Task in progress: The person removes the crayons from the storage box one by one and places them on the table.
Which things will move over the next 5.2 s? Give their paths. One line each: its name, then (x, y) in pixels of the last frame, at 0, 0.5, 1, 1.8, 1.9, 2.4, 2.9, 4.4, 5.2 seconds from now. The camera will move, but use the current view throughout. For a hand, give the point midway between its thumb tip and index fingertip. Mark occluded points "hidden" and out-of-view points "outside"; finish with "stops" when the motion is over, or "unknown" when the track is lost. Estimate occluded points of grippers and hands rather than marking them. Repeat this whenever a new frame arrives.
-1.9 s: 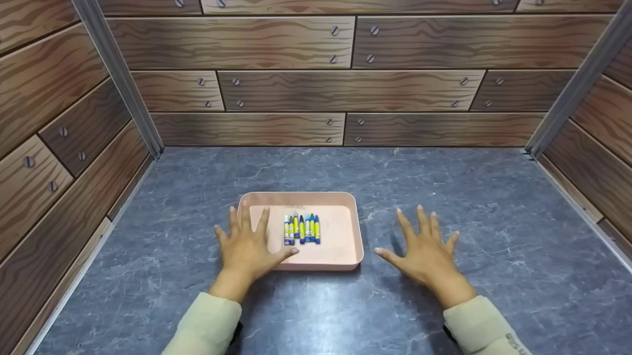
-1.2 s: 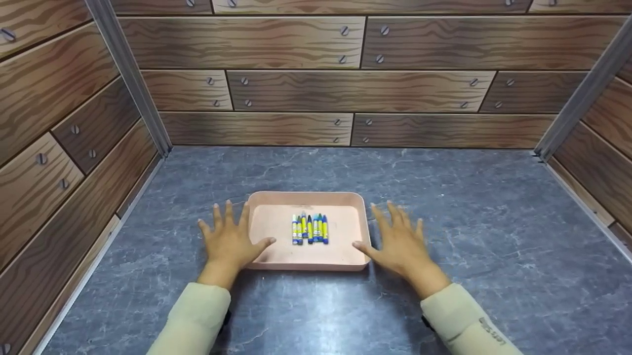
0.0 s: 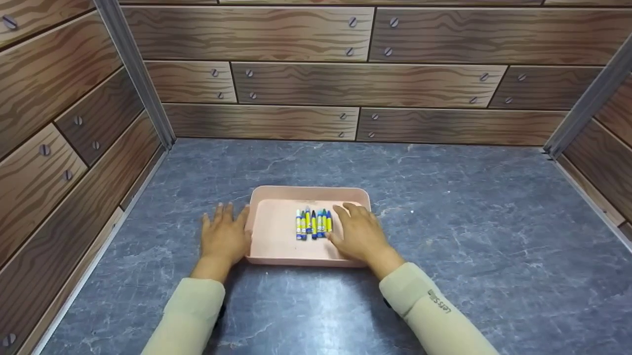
dark blue crayon: (329, 224) (329, 224) (330, 227) (331, 235) (331, 233) (360, 224) (394, 236) (395, 253) (395, 253)
pink plastic storage tray: (310, 226) (310, 226) (310, 226) (312, 240) (312, 241) (314, 245) (318, 253) stops
left hand: (261, 221) (261, 220) (259, 224) (257, 236) (258, 237) (257, 241) (258, 243) (261, 249) (261, 249)
right hand: (340, 223) (342, 225) (340, 232) (341, 239) (343, 237) (371, 228) (404, 241) (410, 240) (368, 232)

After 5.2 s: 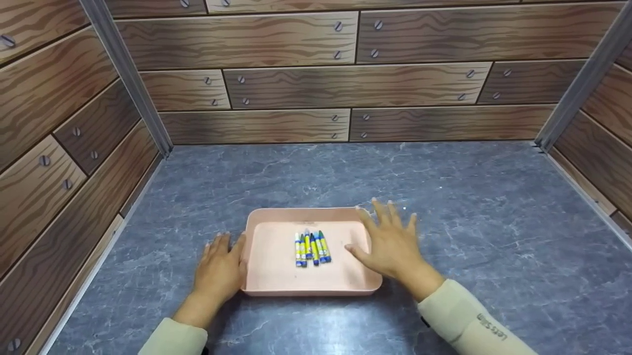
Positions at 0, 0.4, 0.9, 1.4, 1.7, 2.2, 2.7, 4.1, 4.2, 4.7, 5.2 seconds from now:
green crayon: (325, 246) (325, 246) (325, 246) (321, 242) (323, 242) (325, 243) (321, 234) (402, 243) (403, 246) (401, 251) (402, 251)
right hand: (360, 229) (342, 237) (333, 242) (331, 243) (332, 245) (335, 246) (333, 239) (409, 247) (409, 248) (408, 254) (409, 249)

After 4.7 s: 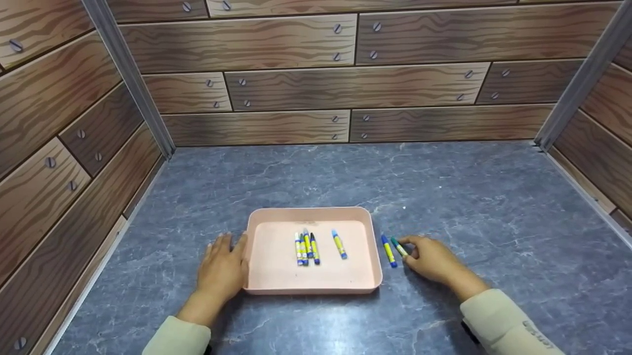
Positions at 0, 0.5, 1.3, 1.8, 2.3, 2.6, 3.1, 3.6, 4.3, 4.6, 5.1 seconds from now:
light blue crayon: (340, 245) (340, 245) (340, 245) (340, 245) (340, 245) (340, 245) (338, 241) (336, 241) (348, 221) (369, 219) (403, 231)
right hand: (408, 252) (409, 247) (391, 220) (364, 221) (343, 232) (340, 236) (343, 240) (345, 244) (353, 224) (375, 222) (409, 235)

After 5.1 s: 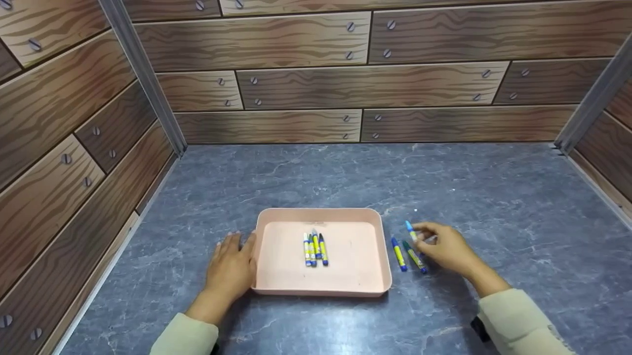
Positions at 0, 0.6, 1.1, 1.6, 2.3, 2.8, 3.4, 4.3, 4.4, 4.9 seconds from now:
light blue crayon: (414, 235) (426, 250) (425, 253) stops
right hand: (420, 238) (430, 253) (431, 255) (431, 245) (410, 225) (381, 221) (348, 231) (330, 247) (329, 248) (334, 251)

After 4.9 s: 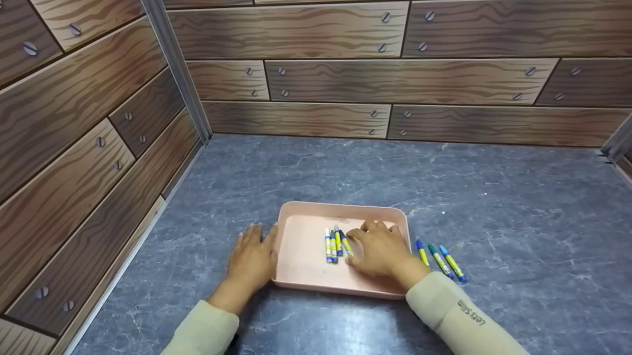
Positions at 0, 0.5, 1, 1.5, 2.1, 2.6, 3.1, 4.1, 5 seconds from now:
black crayon: (347, 245) (352, 242) (353, 238) (368, 226) (428, 228) (463, 253) (464, 259) stops
right hand: (356, 249) (363, 249) (365, 244) (378, 231) (438, 234) (471, 258) (474, 265) (468, 240) (394, 220)

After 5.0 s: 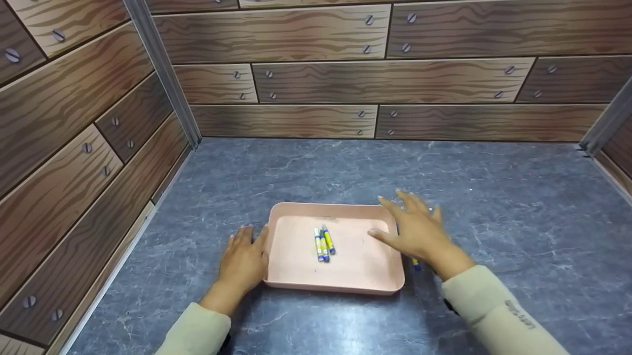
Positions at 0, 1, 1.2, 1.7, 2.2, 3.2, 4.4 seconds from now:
grey crayon: (329, 240) (329, 240) (329, 240) (328, 239) (329, 243) (368, 211) (457, 249)
right hand: (382, 217) (337, 230) (336, 233) (337, 241) (338, 247) (378, 219) (466, 254)

